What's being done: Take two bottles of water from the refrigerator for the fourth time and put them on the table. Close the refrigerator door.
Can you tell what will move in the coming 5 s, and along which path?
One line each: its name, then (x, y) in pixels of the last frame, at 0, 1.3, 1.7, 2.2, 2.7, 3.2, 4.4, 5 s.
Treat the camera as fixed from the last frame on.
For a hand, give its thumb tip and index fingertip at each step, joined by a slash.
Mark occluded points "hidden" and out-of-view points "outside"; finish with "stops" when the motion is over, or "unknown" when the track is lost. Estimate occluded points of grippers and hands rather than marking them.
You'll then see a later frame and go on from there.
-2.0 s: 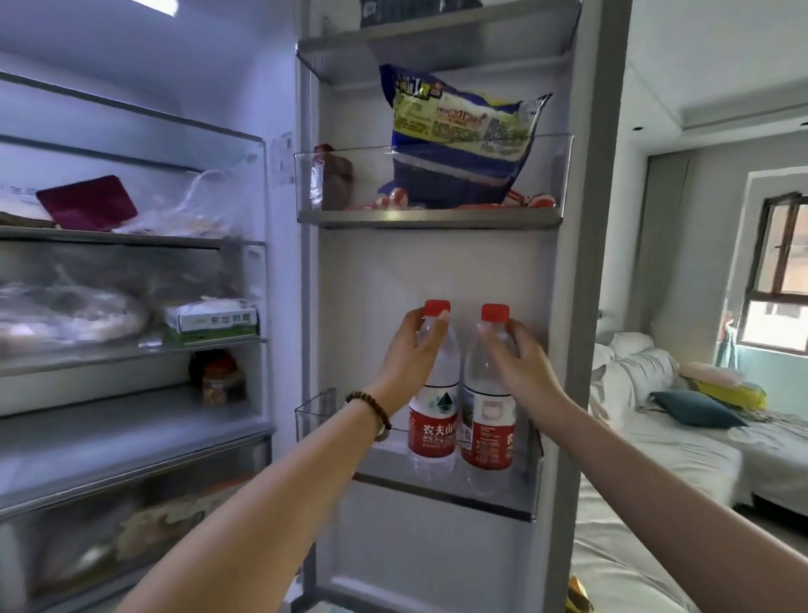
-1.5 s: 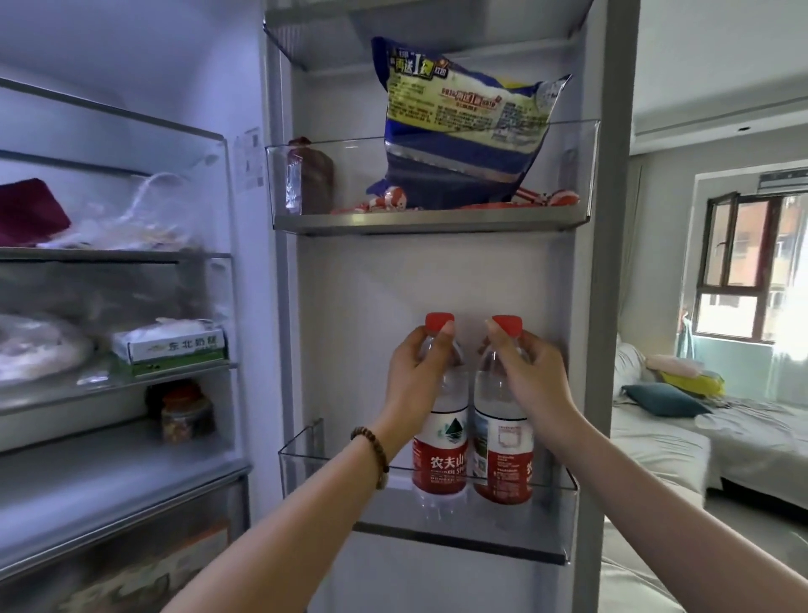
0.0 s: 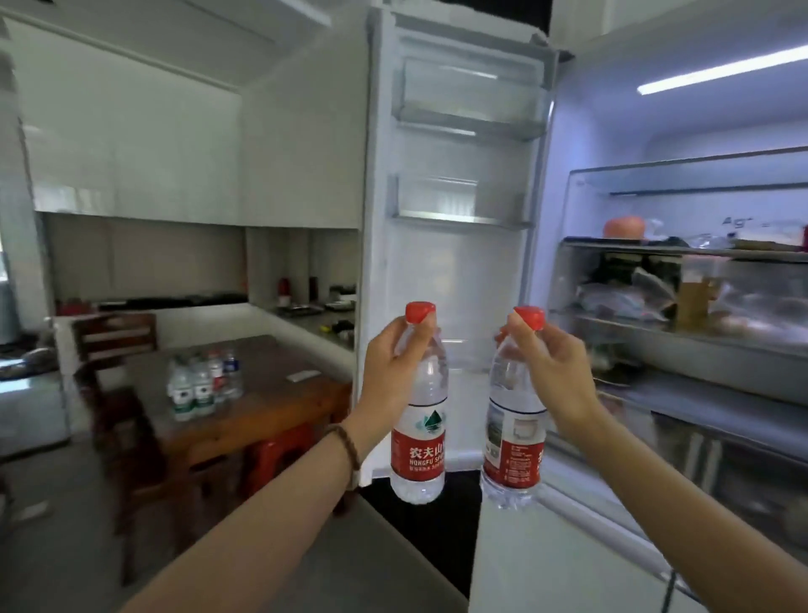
red-capped water bottle: (419, 404) (209, 341) (215, 348) (221, 359) (221, 368) (221, 368) hidden hidden
red-capped water bottle: (518, 409) (243, 336) (245, 349) (241, 356) (236, 366) (236, 366) hidden hidden
white left refrigerator door: (454, 246) (454, 246) (454, 246) (454, 246) (454, 246) (454, 246) (454, 246) (392, 282)
left hand: (434, 319)/(441, 329) (217, 319)/(213, 327) (226, 332)/(221, 337) (224, 349)/(222, 348) (222, 360)/(218, 358) (222, 357)/(218, 353) (315, 340)/(328, 332) (346, 304)/(362, 290)
right hand: (509, 318)/(495, 333) (236, 309)/(237, 309) (237, 331)/(241, 332) (233, 346)/(237, 344) (230, 357)/(232, 355) (228, 359)/(233, 357) (317, 348)/(342, 327) (340, 340)/(360, 304)

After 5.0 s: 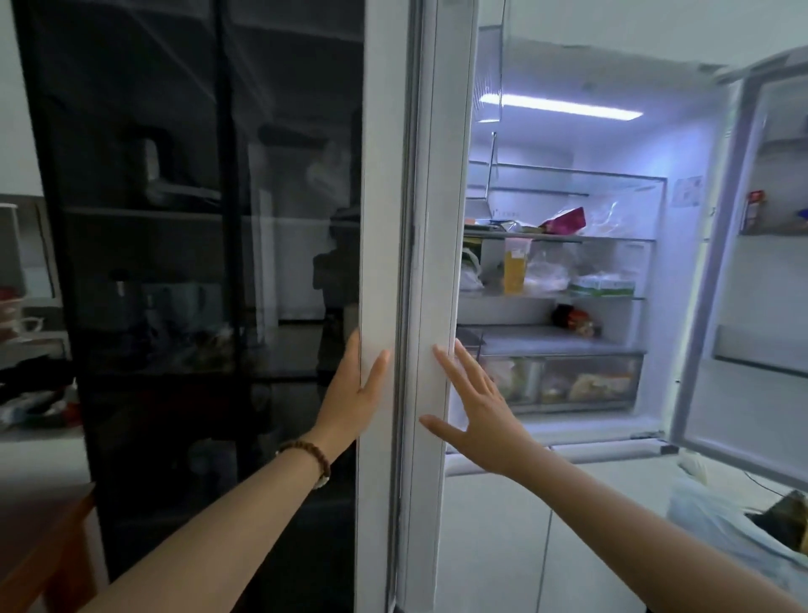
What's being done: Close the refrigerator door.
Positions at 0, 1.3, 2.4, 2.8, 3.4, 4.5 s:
white left refrigerator door: (410, 297) (526, 273) (519, 279) (528, 271) stops
white right refrigerator door: (755, 272) (755, 272) (755, 272) (755, 272) (755, 272) outside
left hand: (389, 352)/(369, 320) (548, 318)/(550, 293) (531, 321)/(522, 296) (590, 379)/(571, 353) outside outside
right hand: (421, 416)/(437, 344) (580, 322)/(604, 292) (544, 332)/(545, 309) (667, 353)/(669, 327) outside outside

